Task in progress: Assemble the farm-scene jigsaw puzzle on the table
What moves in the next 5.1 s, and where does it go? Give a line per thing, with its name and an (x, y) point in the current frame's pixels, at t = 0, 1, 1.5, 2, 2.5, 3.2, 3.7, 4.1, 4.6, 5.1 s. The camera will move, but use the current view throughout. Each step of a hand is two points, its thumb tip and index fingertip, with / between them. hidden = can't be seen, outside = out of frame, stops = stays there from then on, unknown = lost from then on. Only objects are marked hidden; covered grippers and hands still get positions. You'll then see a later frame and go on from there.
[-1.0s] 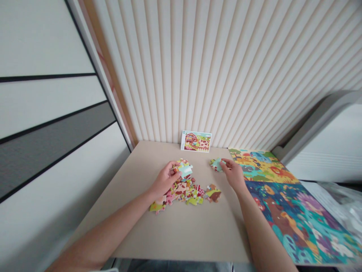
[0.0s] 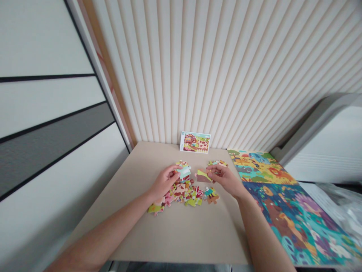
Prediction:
brown and green puzzle piece: (203, 177) (214, 171) (214, 171) (214, 171) (214, 171) hidden hidden hidden hidden hidden
teal and orange puzzle piece: (210, 194) (210, 192) (193, 172) (178, 161) (166, 160) (164, 161) (164, 161) (164, 161) (164, 161) hidden
farmer picture puzzle piece: hidden hidden hidden hidden hidden (191, 173) (199, 166) (188, 171) (182, 172) (163, 161)
stack of inner puzzle pieces: (182, 169) (178, 165) (181, 169) (176, 163) (164, 162) stops
left hand: (181, 174)/(183, 170) (177, 170)/(178, 165) (182, 174)/(182, 163) (175, 167)/(175, 157) (163, 164)/(163, 157) (184, 180)/(186, 169) (180, 173)/(182, 166) (182, 176)/(183, 166) (181, 175)/(181, 167) (160, 162)/(160, 157)
right hand: (209, 174)/(207, 170) (215, 195)/(215, 189) (200, 176)/(199, 174) (187, 189)/(187, 180) (192, 184)/(193, 183) (198, 174)/(199, 173) (202, 170)/(204, 171) (195, 177)/(194, 174) (188, 187)/(186, 178) (190, 189)/(192, 187)

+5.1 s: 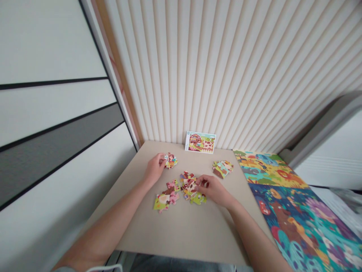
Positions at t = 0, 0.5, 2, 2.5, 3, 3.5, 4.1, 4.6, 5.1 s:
cow-patterned puzzle piece: (191, 187) (193, 176) (171, 160) stops
red barn window puzzle piece: hidden hidden (193, 177) (218, 167) (220, 170) (220, 170) (220, 170) (220, 170) hidden
lime green puzzle piece: hidden hidden (198, 196) (198, 196) (198, 196) (199, 193) (200, 171) (192, 176) (218, 169)
left hand: (166, 161)/(166, 156) (190, 179)/(192, 171) (177, 166)/(179, 162) (189, 186)/(191, 175) (191, 188)/(190, 181) (186, 173)/(184, 173) (187, 174)/(185, 170) (189, 177)/(190, 173) (192, 199)/(198, 182)
right hand: (195, 188)/(197, 186) (199, 176)/(200, 177) (198, 178)/(200, 176) (222, 165)/(223, 162) (196, 190)/(193, 184) (201, 186)/(204, 187) (207, 172)/(205, 168) (200, 179)/(197, 177) (224, 168)/(226, 168)

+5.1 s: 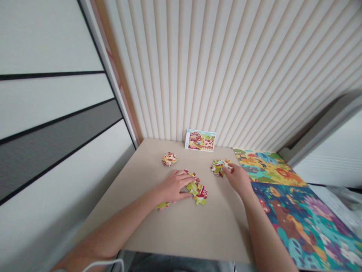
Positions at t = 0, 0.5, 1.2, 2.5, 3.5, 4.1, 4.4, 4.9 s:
purple and brown puzzle piece: hidden hidden hidden hidden (189, 177) (190, 177) (212, 167) (213, 169)
left hand: (192, 197)/(198, 181) (180, 173)/(187, 164) (179, 169)/(183, 161) (182, 167)/(183, 164) (166, 157)/(167, 154) (191, 185)/(193, 167) (185, 179)/(189, 169) (172, 189)/(165, 183)
right hand: (224, 167)/(226, 167) (195, 181)/(194, 175) (197, 184)/(199, 180) (201, 174)/(202, 174) (191, 181)/(193, 176) (198, 175)/(195, 171) (216, 166)/(214, 164) (206, 202)/(204, 191)

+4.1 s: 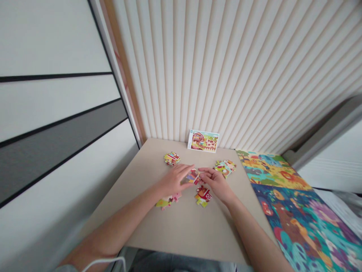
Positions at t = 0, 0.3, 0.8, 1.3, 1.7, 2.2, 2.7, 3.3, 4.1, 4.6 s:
purple and brown puzzle piece: (192, 177) (214, 168) (215, 169) hidden hidden hidden hidden hidden hidden hidden
red barn door puzzle piece: (204, 194) (204, 194) (203, 192) (202, 179) (201, 174) (196, 173) (188, 165) (178, 157) (175, 158) (183, 182)
pink pig corner puzzle piece: hidden hidden hidden hidden hidden hidden hidden hidden (191, 184) (216, 174)
left hand: (193, 185)/(196, 167) (187, 179)/(192, 169) (175, 189)/(168, 183) (191, 191)/(192, 179) (195, 185)/(196, 183) (195, 179)/(195, 173) (185, 167)/(186, 166) (176, 158)/(174, 150) (173, 157)/(174, 150) (182, 178)/(187, 170)
right hand: (201, 175)/(197, 172) (218, 166)/(217, 165) (208, 203)/(206, 191) (205, 183)/(207, 178) (205, 176)/(208, 173) (209, 171)/(211, 171) (194, 179)/(194, 169) (194, 182)/(195, 181) (189, 187)/(190, 180) (227, 165)/(229, 158)

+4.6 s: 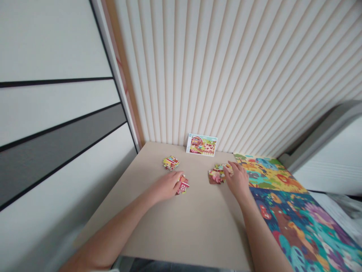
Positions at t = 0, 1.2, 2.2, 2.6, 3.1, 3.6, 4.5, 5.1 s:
red barn door puzzle piece: (183, 186) hidden (184, 171) (187, 173) (175, 164) (177, 168) (178, 153) (178, 153)
pink pig corner puzzle piece: (215, 178) (209, 181) (210, 181) (211, 181) (213, 187) (212, 194) (220, 184) (221, 187)
pile of puzzle edge pieces: (222, 172) (214, 174) (212, 174) (212, 174) (211, 179) (204, 184) stops
stack of inner puzzle pieces: (171, 163) (171, 163) (175, 165) (179, 169) (171, 161) (172, 163) (173, 153) (173, 153)
right hand: (226, 169)/(228, 162) (213, 175)/(215, 165) (213, 175)/(215, 165) (213, 176)/(215, 165) (214, 181)/(213, 168) (201, 186)/(200, 171) (211, 184)/(209, 170) (212, 191)/(209, 181)

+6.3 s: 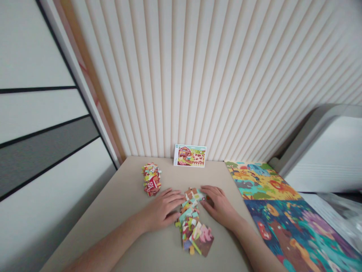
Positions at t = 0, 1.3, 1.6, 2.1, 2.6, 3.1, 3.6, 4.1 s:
pink pig corner puzzle piece: (205, 240) (205, 240) (205, 240) (205, 240) (199, 211) (197, 200) (199, 197) (201, 195)
pale blue sky corner puzzle piece: (201, 196) (213, 182) stops
pile of puzzle edge pieces: (192, 223) (192, 223) (192, 223) (192, 223) (189, 223) (189, 198) stops
left hand: (180, 214)/(189, 202) (178, 209)/(187, 198) (178, 215)/(189, 208) (177, 216)/(180, 210) (177, 210)/(186, 198) (176, 203)/(182, 189) (176, 203)/(182, 191) (173, 197)/(179, 187)
right hand: (204, 201)/(200, 191) (212, 192)/(207, 190) (204, 200)/(198, 199) (202, 203)/(196, 197) (192, 268)/(178, 217) (190, 211)/(190, 186) (198, 208)/(198, 185) (201, 205)/(199, 186)

